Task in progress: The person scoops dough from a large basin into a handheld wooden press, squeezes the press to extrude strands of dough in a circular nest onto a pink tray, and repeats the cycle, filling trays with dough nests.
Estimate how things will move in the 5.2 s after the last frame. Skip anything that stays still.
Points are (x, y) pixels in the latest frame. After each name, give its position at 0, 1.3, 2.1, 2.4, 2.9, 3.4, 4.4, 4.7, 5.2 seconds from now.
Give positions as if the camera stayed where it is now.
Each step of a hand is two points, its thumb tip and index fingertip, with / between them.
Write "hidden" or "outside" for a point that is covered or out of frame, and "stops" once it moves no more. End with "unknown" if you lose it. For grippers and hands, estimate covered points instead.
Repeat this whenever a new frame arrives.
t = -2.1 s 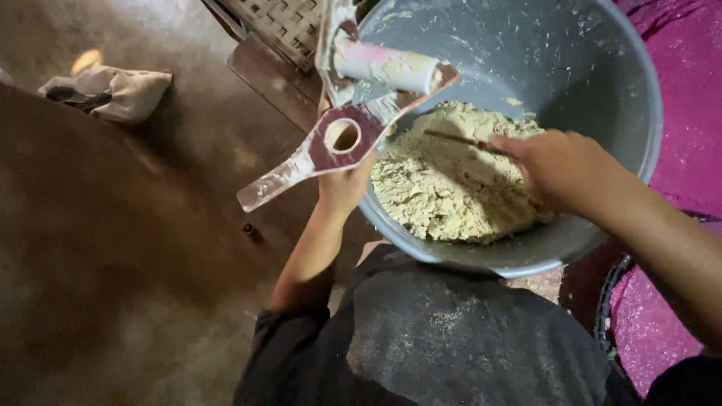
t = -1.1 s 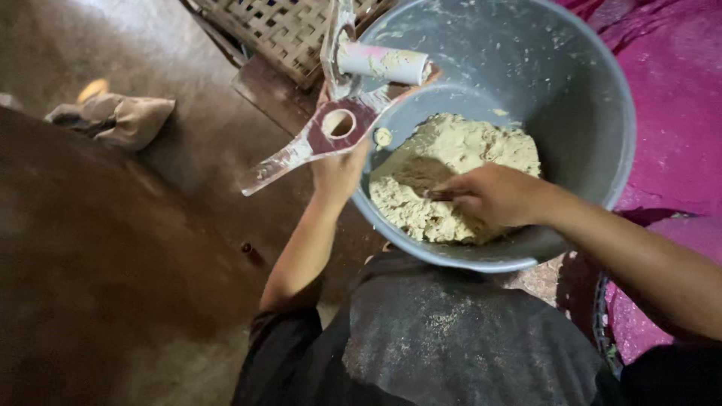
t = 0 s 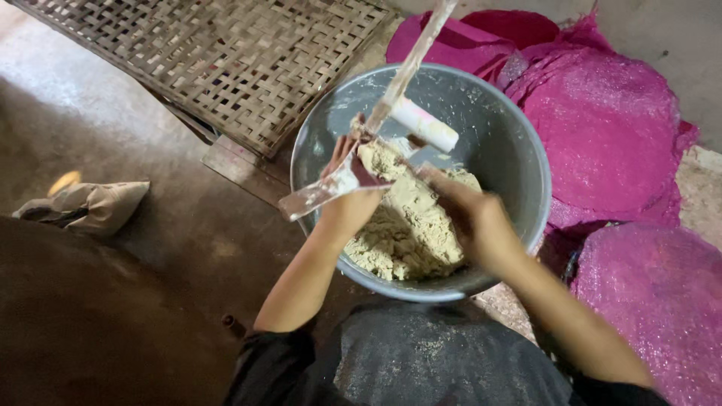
wooden dough press: (372, 161) (378, 194) (374, 193) (340, 174) (342, 161) (404, 224) (645, 341) (711, 389) (663, 334)
narrow wooden spatula: (417, 173) (420, 195) (402, 202) (397, 176) (419, 199) stops
left hand: (383, 168)/(370, 135) (382, 207)/(391, 182) (374, 202)/(371, 165) (354, 180)/(341, 154) (360, 197)/(362, 172) (408, 235)/(412, 209) (588, 244)/(660, 209) (677, 291)/outside (590, 226)/(622, 231)
right hand: (448, 216)/(423, 173) (472, 212)/(460, 195) (426, 215)/(421, 202) (416, 200)/(409, 177) (432, 190)/(429, 146) (457, 247)/(449, 220) (710, 396)/(613, 377) outside (721, 386)/(673, 386)

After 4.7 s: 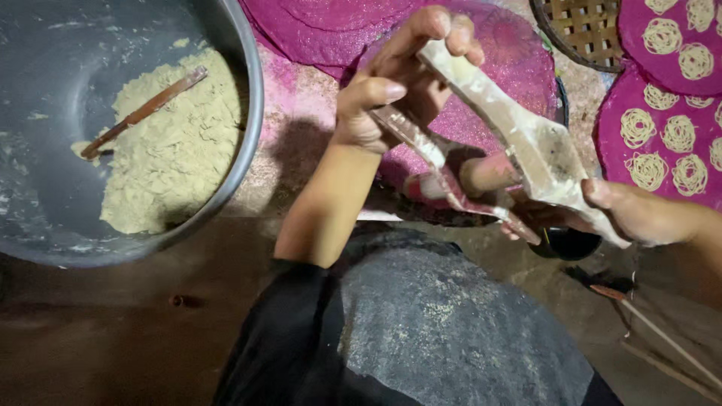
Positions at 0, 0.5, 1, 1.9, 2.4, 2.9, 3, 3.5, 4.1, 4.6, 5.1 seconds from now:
wooden dough press: (496, 169) (457, 131) (456, 123) (485, 93) (479, 103) (462, 67) (467, 47) (464, 34) (466, 28) (493, 33) outside
left hand: (390, 89)/(433, 37) (331, 40)/(368, 28) (332, 20)/(375, 19) (389, 105)/(396, 91) outside outside outside outside (382, 53)/(385, 38) outside outside
right hand: (588, 184)/(533, 195) (518, 156)/(502, 169) (520, 153)/(524, 193) (536, 124)/(514, 145) (549, 117)/(501, 159) (516, 77)/(517, 118) (519, 64)/(522, 105) (514, 52)/(521, 94) (516, 48)/(506, 90) (545, 47)/(525, 92) (531, 15)/(537, 67)

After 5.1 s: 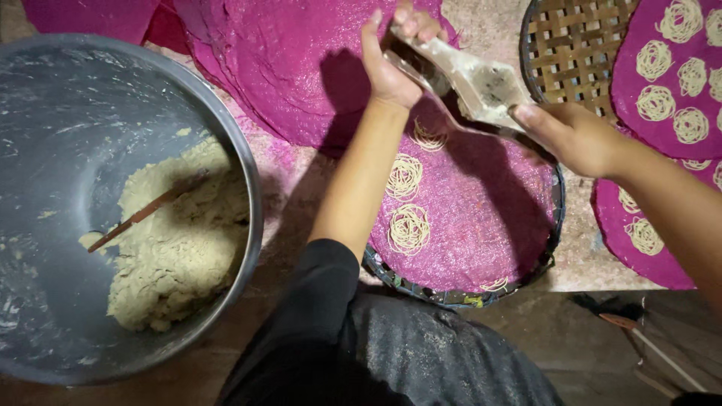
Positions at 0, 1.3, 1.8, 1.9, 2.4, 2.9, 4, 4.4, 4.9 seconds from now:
wooden dough press: (479, 92) (495, 118) (471, 161) (476, 167) (479, 162) (481, 144) (478, 240) (474, 226) (496, 210)
left hand: (376, 8)/(397, 25) (387, 70)/(415, 47) (376, 68)/(401, 98) (382, 77)/(406, 105) (389, 76)/(409, 101) (429, 107)/(457, 139) (379, 154)/(404, 182) (372, 147)/(397, 172) (409, 142)/(460, 156)
right hand: (517, 107)/(526, 143) (545, 142)/(517, 180) (510, 186)/(504, 205) (516, 187)/(516, 214) (523, 181)/(523, 190) (525, 171)/(524, 186) (521, 258)/(520, 265) (521, 250)/(516, 243) (544, 235)/(548, 253)

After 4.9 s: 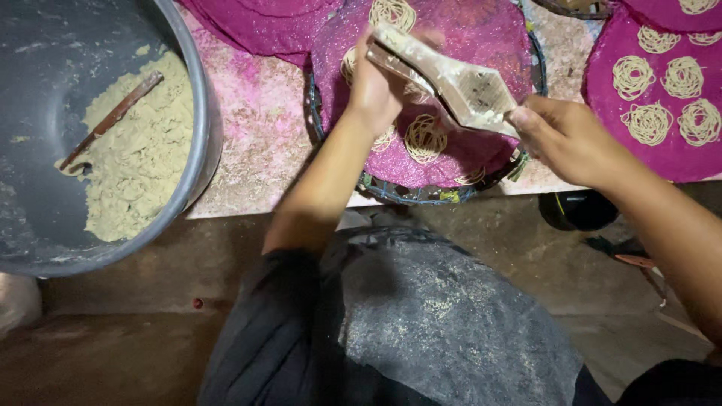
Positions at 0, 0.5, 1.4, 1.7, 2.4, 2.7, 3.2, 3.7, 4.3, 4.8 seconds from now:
wooden dough press: (465, 95) (506, 64) (616, 130) (602, 116) (189, 262) outside (30, 174) (7, 193) (6, 179) (85, 149)
narrow wooden spatula: (111, 121) (111, 121) (111, 121) (111, 121) (111, 121) (111, 121) (157, 131) (193, 139) (210, 177) (144, 101)
left hand: (368, 32)/(423, 41) (404, 85)/(402, 65) (445, 143)/(447, 131) (405, 119)/(409, 77) (197, 256)/(212, 223) outside (65, 173)/(67, 173) (40, 178)/outside (36, 169)/(3, 160) (92, 157)/(43, 113)
right hand: (514, 111)/(524, 138) (552, 97)/(529, 119) (610, 186)/(568, 156) (574, 179)/(562, 161) (261, 245)/(282, 228) (211, 118)/(200, 103) (142, 113)/(130, 105) (206, 143)/(211, 138) (217, 176)/(191, 178) (152, 89)/(154, 83)

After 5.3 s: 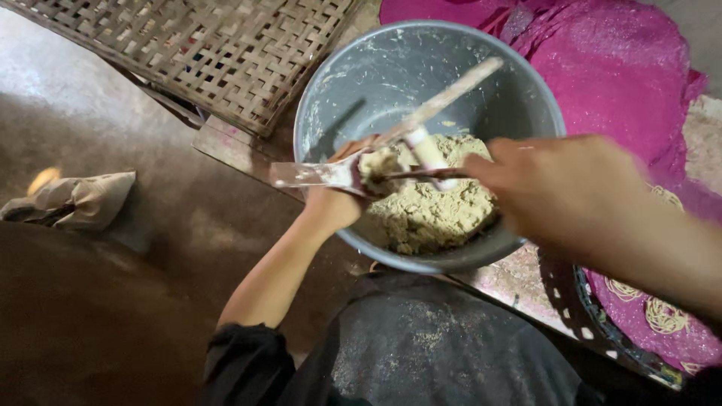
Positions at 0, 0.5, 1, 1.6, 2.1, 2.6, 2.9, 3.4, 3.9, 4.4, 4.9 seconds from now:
wooden dough press: (378, 171) (357, 141) (369, 125) (388, 172) (384, 169) (340, 122) (365, 139) (399, 166) (455, 192) outside outside
narrow wooden spatula: (434, 174) (409, 152) (417, 163) (413, 187) (404, 183) (392, 179) (416, 218) stops
round dark tray with pink mesh liner: (666, 288) (666, 288) (666, 288) (666, 288) (666, 288) (666, 288) (666, 288) (666, 288) (666, 288) (625, 261) (620, 253)
left hand: (385, 180)/(384, 140) (372, 147)/(357, 115) (379, 132)/(367, 86) (398, 200)/(394, 158) (395, 176)/(392, 143) (351, 137)/(314, 89) (376, 180)/(381, 161) (397, 197)/(397, 164) (460, 238)/(457, 173) (519, 295)/(506, 253) (525, 190)/(533, 177)
right hand: (509, 190)/(493, 175) (439, 180)/(414, 142) (428, 178)/(419, 148) (447, 184)/(450, 179) (435, 189)/(437, 179) (417, 208)/(409, 184) (455, 164)/(453, 115) (437, 182)/(447, 126) (527, 296)/(482, 227) outside outside

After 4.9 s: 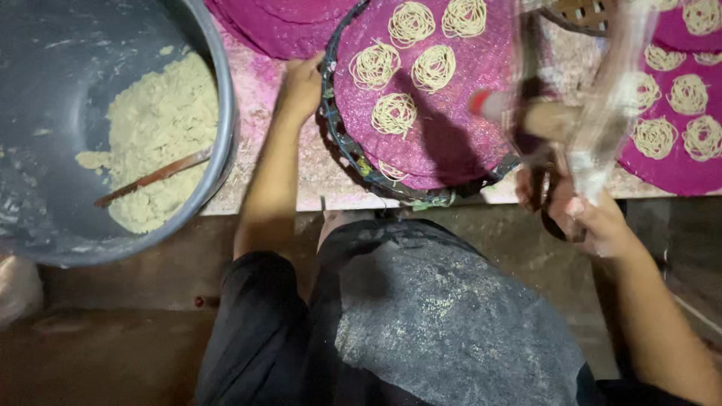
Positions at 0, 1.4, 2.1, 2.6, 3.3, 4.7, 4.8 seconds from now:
wooden dough press: (558, 118) (595, 124) (519, 138) (512, 123) (505, 123) (542, 121) (535, 123)
round dark tray with pink mesh liner: (434, 85) (469, 114) (479, 108) stops
left hand: (318, 65)/(326, 45) (362, 115)/(350, 80) (422, 50)/(450, 20) (409, 27)/(439, 22) (439, 53)/(464, 78) outside/(491, 14) (460, 3)/(484, 25)
right hand: (580, 204)/(540, 151) (664, 181)/(576, 162) (575, 167)/(553, 205) (559, 155)/(556, 199) (553, 150)/(543, 182) (589, 155)/(564, 194) (582, 156)/(558, 196)

